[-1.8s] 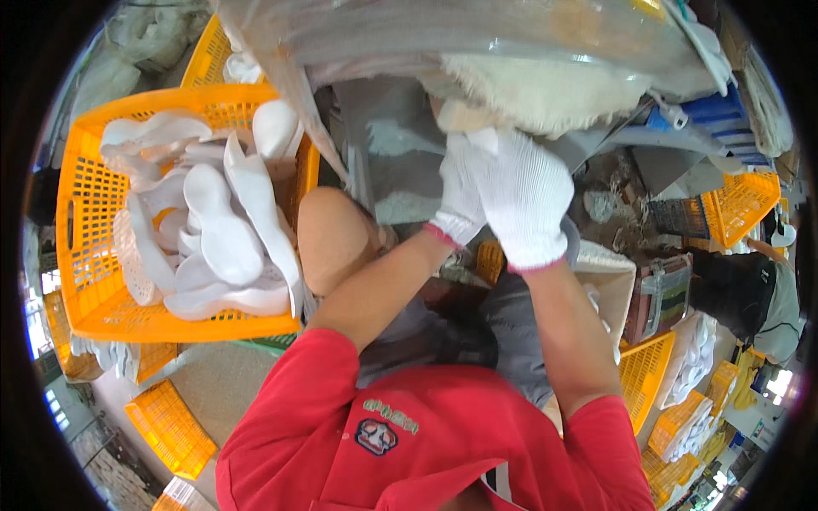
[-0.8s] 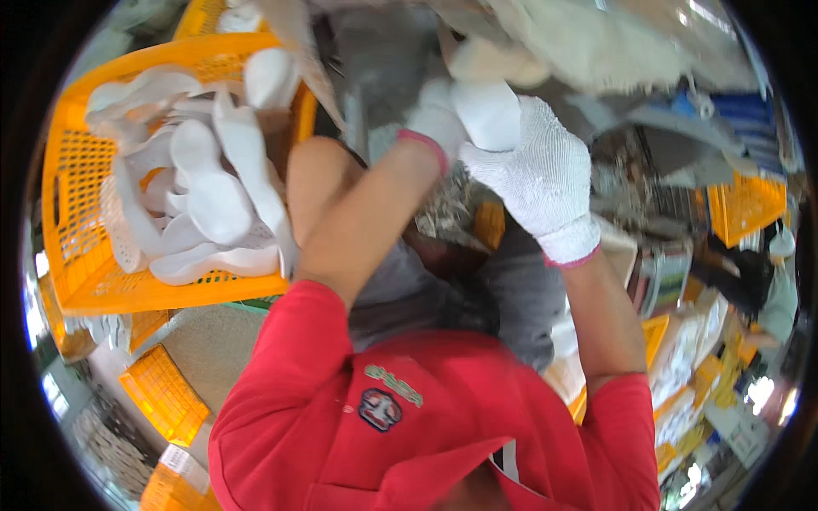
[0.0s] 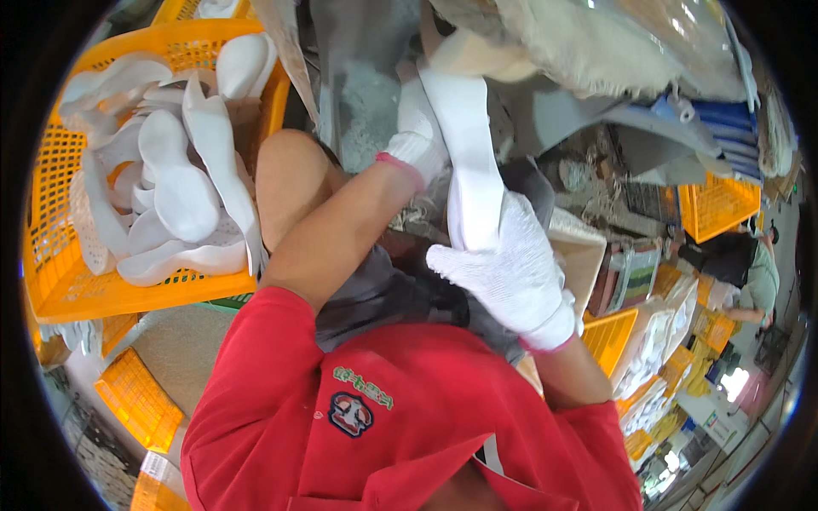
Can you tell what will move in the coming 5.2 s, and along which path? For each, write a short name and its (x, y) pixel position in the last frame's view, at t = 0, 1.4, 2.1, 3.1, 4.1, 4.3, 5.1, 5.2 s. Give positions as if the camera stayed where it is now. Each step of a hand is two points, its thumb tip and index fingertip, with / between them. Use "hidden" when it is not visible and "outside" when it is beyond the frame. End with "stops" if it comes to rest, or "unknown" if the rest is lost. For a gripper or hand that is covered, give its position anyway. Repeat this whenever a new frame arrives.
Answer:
white foam shoe sole: (220, 160) (405, 205) (475, 101) (522, 162) (488, 178) (481, 181) (469, 109) (465, 98)
left hand: (449, 70)/(472, 80) (380, 194)/(385, 160) (419, 116)/(400, 79) (525, 122)/(520, 114) (438, 68)/(467, 71) (459, 74)/(490, 90) (432, 42)/(470, 53) (428, 45)/(468, 56)
right hand: (447, 217)/(463, 170) (511, 274)/(537, 225) (545, 87)/(546, 81) (549, 101)/(570, 76) (463, 107)/(464, 99) (449, 202)/(466, 119) (444, 139)/(468, 108) (437, 137)/(468, 103)

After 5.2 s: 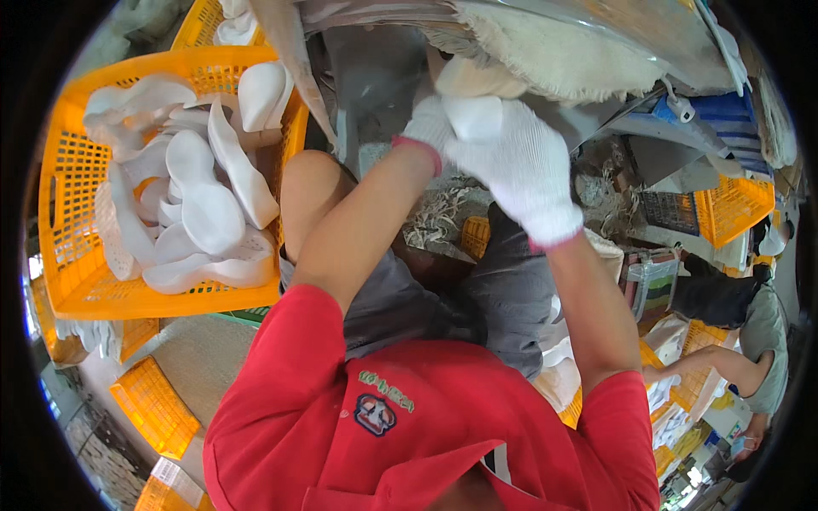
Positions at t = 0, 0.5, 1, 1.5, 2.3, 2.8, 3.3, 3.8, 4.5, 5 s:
white foam shoe sole: (473, 118) (473, 130) (482, 119) (513, 175) hidden hidden hidden hidden hidden hidden
white foam shoe sole: (206, 193) (206, 193) (206, 193) (206, 193) (361, 215) (565, 191) (454, 161) (535, 107) (521, 118) (463, 118)
left hand: (436, 68)/(475, 77) (436, 98)/(470, 96) (449, 77)/(471, 83) (468, 97)/(479, 98) (290, 229)/(311, 194) (541, 121)/(538, 115) (485, 150)/(482, 126) (527, 74)/(523, 86) (513, 102)/(530, 108) (465, 90)/(487, 95)
right hand: (446, 156)/(474, 122) (454, 143)/(466, 113) (477, 162)/(478, 136) (541, 246)/(538, 217) (479, 296)/(479, 274) (581, 259)/(595, 232) (526, 105)/(532, 95) (569, 115)/(605, 101) (533, 206)/(516, 162) (470, 137)/(472, 99)

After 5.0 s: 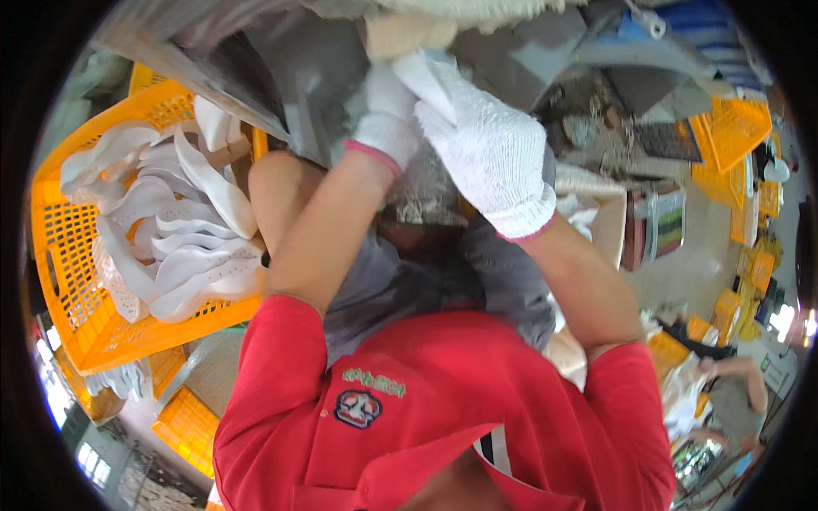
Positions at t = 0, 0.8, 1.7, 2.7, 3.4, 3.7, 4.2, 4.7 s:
white foam shoe sole: (428, 83) (431, 128) (422, 73) (486, 164) hidden hidden hidden hidden
white foam shoe sole: (215, 187) (215, 187) (215, 187) (215, 187) (191, 209) (462, 253) (548, 89) (474, 140)
left hand: (419, 55)/(445, 54) (382, 30)/(420, 31) (362, 62)/(400, 47) (409, 69)/(433, 61) (195, 205)/(194, 200) (392, 170)/(400, 138) (485, 27)/(506, 33) (498, 135)/(485, 117)
right hand: (425, 102)/(416, 62) (414, 131)/(400, 116) (387, 103)/(390, 75) (523, 220)/(520, 194) (567, 269)/(580, 251) (554, 217)/(539, 188) (548, 160)/(568, 116) (545, 48)/(527, 44)

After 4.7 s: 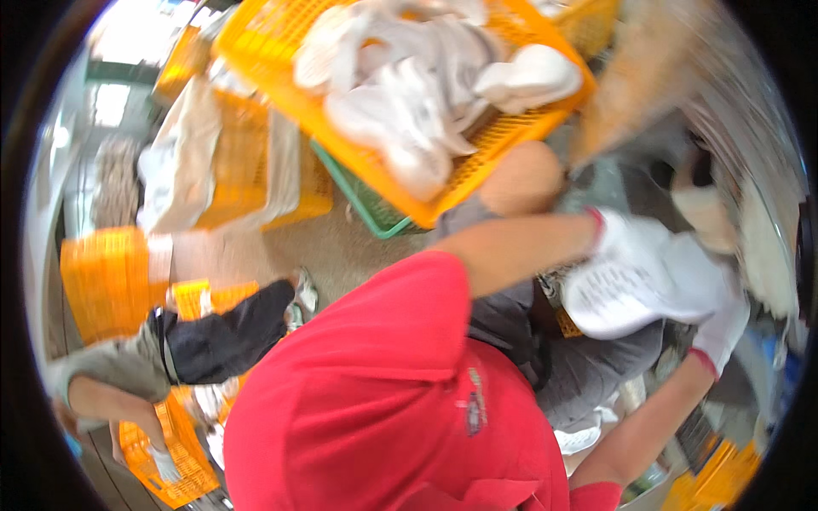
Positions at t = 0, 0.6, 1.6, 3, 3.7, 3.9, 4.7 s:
white foam shoe sole: (645, 284) (716, 282) (657, 282) (626, 284) (667, 234) (642, 277) (657, 255)
left hand: (666, 296)/(665, 279) (711, 229)/(714, 239) (672, 214)/(690, 250) (675, 181)/(692, 206) (667, 179)/(684, 207) (650, 180)/(675, 202) (668, 204)/(683, 232)
right hand: (730, 283)/(723, 270) (724, 297)/(752, 307) (631, 329)/(645, 288) (613, 274)/(654, 244) (638, 234)/(681, 237) (645, 233)/(656, 220) (622, 310)/(642, 300)

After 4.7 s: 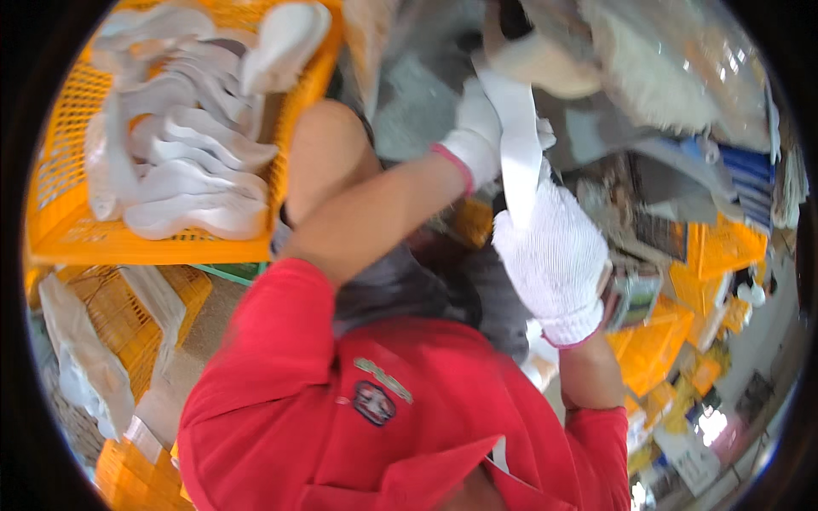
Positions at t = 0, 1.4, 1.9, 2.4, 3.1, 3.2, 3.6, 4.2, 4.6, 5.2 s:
white foam shoe sole: (194, 217) (486, 209) (599, 189) (496, 125) (579, 113) (573, 108) (511, 151) (499, 142) (508, 106) (497, 165)
left hand: (499, 78)/(533, 96) (480, 243)/(474, 219) (576, 109)/(584, 105) (498, 122)/(482, 91) (555, 67)/(557, 74) (552, 64)/(557, 72) (534, 143)/(530, 120) (479, 63)/(520, 86) (489, 65)/(514, 72) (510, 48)/(536, 66)
right hand: (511, 221)/(526, 198) (526, 280)/(553, 235) (612, 242)/(640, 220) (582, 102)/(583, 103) (606, 138)/(652, 134) (604, 131)/(643, 125) (592, 114)/(595, 103) (515, 192)/(524, 141) (518, 131)/(521, 89) (485, 169)/(499, 123)

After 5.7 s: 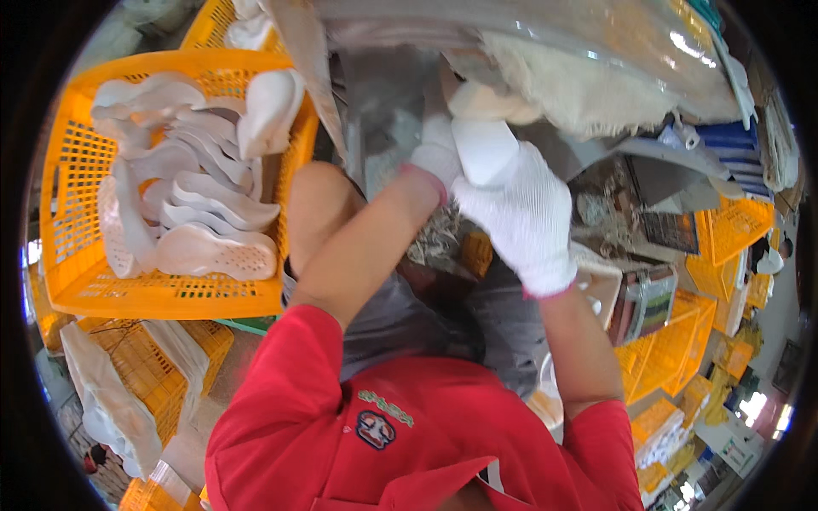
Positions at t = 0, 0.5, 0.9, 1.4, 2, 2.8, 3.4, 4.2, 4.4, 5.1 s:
white foam shoe sole: (486, 149) (491, 209) (494, 157) (544, 222) hidden hidden hidden hidden hidden hidden
white foam shoe sole: (266, 110) (266, 110) (266, 110) (266, 110) (244, 215) (547, 252) (505, 149) (605, 156) (560, 174) (498, 171)
white foam shoe sole: (290, 112) (290, 112) (290, 112) (290, 112) (213, 127) (201, 154) stops
left hand: (457, 79)/(489, 85) (439, 108)/(479, 104) (445, 103)/(476, 99) (449, 148)/(442, 152) (215, 171)/(213, 139) (521, 181)/(519, 170) (469, 150)/(444, 120) (557, 111)/(560, 117) (520, 125)/(540, 123) (487, 162)/(485, 144)
right hand: (454, 191)/(488, 154) (460, 167)/(459, 149) (491, 231)/(495, 196) (559, 313)/(566, 288) (468, 290)/(492, 232) (562, 326)/(581, 302) (556, 130)/(553, 124) (598, 188)/(653, 175) (568, 196)/(627, 174) (552, 113)/(560, 117)

